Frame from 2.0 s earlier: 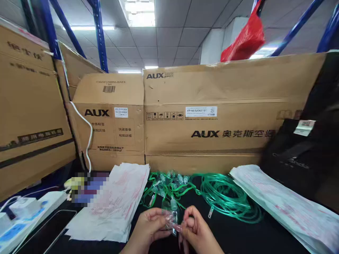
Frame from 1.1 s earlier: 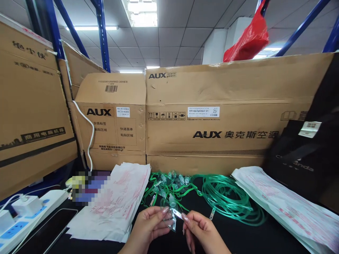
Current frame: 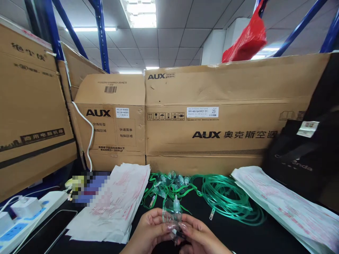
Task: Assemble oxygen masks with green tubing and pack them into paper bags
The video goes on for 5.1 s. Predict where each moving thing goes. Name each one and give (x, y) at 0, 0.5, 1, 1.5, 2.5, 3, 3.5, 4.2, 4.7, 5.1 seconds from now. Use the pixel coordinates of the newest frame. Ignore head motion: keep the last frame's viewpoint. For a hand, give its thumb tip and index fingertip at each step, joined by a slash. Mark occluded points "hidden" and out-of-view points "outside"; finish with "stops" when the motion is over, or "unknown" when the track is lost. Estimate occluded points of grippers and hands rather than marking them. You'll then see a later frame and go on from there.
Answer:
metal nose clip: (174, 231) (177, 228) (178, 227) (180, 229) (178, 225) (177, 228) (179, 224) (178, 223) (179, 225) (180, 227)
left hand: (173, 223)/(170, 217) (174, 222)/(170, 214) (174, 224)/(169, 222) (177, 227)/(172, 221) (175, 224)/(168, 227) (175, 222)/(165, 229) (175, 224)/(174, 225) (174, 223)/(175, 223) (176, 225)/(174, 222) (177, 228)/(173, 228)
right hand: (183, 226)/(175, 220) (180, 227)/(183, 215) (182, 222)/(183, 212) (188, 218)/(186, 222) (184, 219)/(184, 225) (180, 219)/(183, 230) (183, 217)/(188, 227) stops

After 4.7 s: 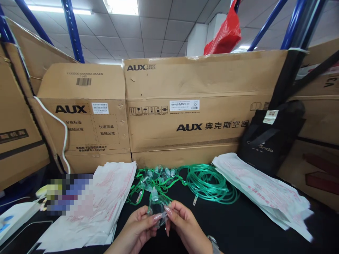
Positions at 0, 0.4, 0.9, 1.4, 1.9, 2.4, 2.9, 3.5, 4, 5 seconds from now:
clear oxygen mask: (158, 208) (158, 210) (158, 208) (158, 208) (158, 211) (158, 209) (158, 209) (152, 212) (146, 210) (148, 217)
metal nose clip: (163, 215) (164, 216) (162, 219) (162, 219) (163, 219) (161, 218) (161, 217) (150, 220) (141, 222) hidden
green elastic strap: hidden hidden hidden hidden hidden hidden hidden (167, 186) (163, 172) (160, 202)
left hand: (160, 215)/(159, 212) (161, 218)/(158, 218) (159, 216)/(153, 213) (159, 216)/(154, 215) (161, 221)/(159, 217) (160, 217)/(158, 211) (154, 202)/(160, 206) (149, 201)/(148, 197) (144, 196)/(145, 195) (145, 198)/(149, 193)
right hand: (168, 208)/(168, 216) (166, 208)/(169, 216) (165, 211)/(170, 219) (168, 209)/(170, 220) (167, 212)/(168, 220) (167, 209)/(166, 218) (168, 204)/(168, 216) (170, 197)/(165, 191) (171, 163)/(170, 167) (163, 204)/(159, 199)

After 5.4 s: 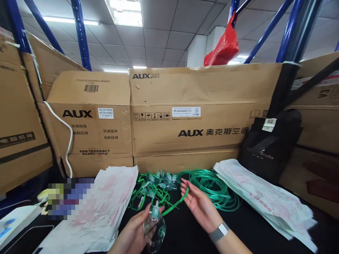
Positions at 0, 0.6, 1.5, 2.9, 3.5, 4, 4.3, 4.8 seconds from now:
clear oxygen mask: (155, 229) (155, 220) (159, 225) (159, 218) (159, 220) (162, 224) (162, 225) (161, 229)
green elastic strap: (175, 205) (181, 206) (180, 238) (179, 235) (173, 239) (169, 241) (167, 242) (163, 244)
left hand: (149, 207)/(154, 204) (150, 207)/(151, 209) (157, 216)/(158, 216) (155, 214)/(156, 208) (158, 221)/(159, 211) (162, 225)/(163, 216) (162, 226)/(163, 218) (163, 228)/(164, 221)
right hand: (188, 185)/(185, 180) (198, 177)/(196, 174) (182, 187)/(175, 193) (176, 195)/(175, 203) (167, 213)/(167, 211) (168, 219)/(168, 226) (170, 221)/(168, 228) (170, 228)/(170, 231)

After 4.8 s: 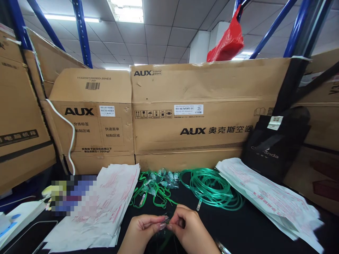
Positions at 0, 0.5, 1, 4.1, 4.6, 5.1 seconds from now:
clear oxygen mask: (163, 227) (161, 226) (163, 226) (161, 227) (161, 227) (167, 221)
green elastic strap: (165, 242) (165, 241) (162, 242) (157, 251) (157, 250) (174, 249)
left hand: (164, 225)/(166, 219) (160, 219)/(162, 209) (162, 220)/(164, 205) unknown
right hand: (172, 226)/(172, 229) (170, 220)/(169, 226) (173, 218)/(168, 226) (163, 216)/(169, 218) (163, 217)/(169, 219) (169, 205)/(174, 212)

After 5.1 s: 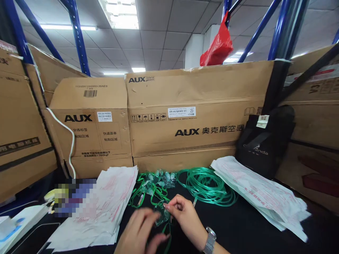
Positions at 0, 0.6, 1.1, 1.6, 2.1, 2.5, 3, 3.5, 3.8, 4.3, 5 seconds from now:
clear oxygen mask: (162, 217) (165, 221) (160, 227) (155, 212) (152, 215) (154, 215) (146, 198) (144, 201) (143, 200) (152, 204) (151, 212)
metal nose clip: hidden hidden hidden hidden hidden hidden hidden (145, 209) (143, 208) (158, 210) (155, 217)
green elastic strap: (168, 242) (163, 238) (166, 240) (151, 231) (145, 235) (143, 234) (154, 220) (169, 191) (168, 193) (175, 214) (171, 224)
left hand: (161, 238)/(161, 217) (164, 225)/(165, 233) (169, 228)/(168, 227) (150, 200)/(154, 198) (145, 198)/(148, 196) (147, 194)/(151, 206) (141, 194)/(143, 194) (138, 193)/(139, 191) (136, 194)/(137, 190) (145, 198)/(146, 194) (146, 205)/(148, 198)
right hand: (164, 202)/(169, 209) (165, 202)/(169, 210) (157, 213)/(162, 222) (160, 221)/(153, 214) (161, 215)/(163, 217) (163, 210)/(163, 214) (154, 236)/(153, 237) (194, 176)/(190, 177) (203, 173)/(200, 168) (203, 171)/(202, 170) (186, 183)/(184, 181)

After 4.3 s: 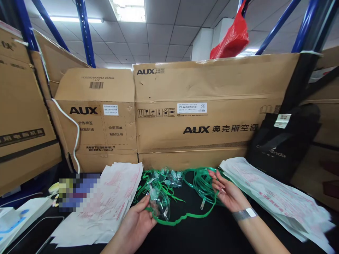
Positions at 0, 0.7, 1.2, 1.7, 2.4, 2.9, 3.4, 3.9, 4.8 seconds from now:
clear oxygen mask: (159, 204) (158, 213) (154, 215) (156, 222) (159, 213) (163, 208) (165, 210) (166, 213) (167, 217)
metal nose clip: (166, 211) (162, 218) hidden hidden hidden hidden hidden hidden hidden
green elastic strap: (184, 217) (179, 226) (177, 226) (181, 231) (200, 232) (199, 231) (197, 232) (159, 241) hidden
left hand: (151, 197)/(153, 194) (153, 205)/(155, 197) (150, 203)/(153, 196) (154, 199)/(155, 197) (151, 197)/(155, 197) (158, 203)/(159, 191) (162, 208)/(163, 197) (170, 222)/(169, 203) (173, 224)/(171, 207)
right hand: (213, 172)/(213, 171) (195, 184)/(192, 181) (194, 183)/(192, 177) (191, 192)/(188, 183) (187, 194)/(183, 190) (185, 193)/(182, 186) (176, 201)/(178, 205) (176, 206)/(178, 215) (176, 209)/(176, 218)

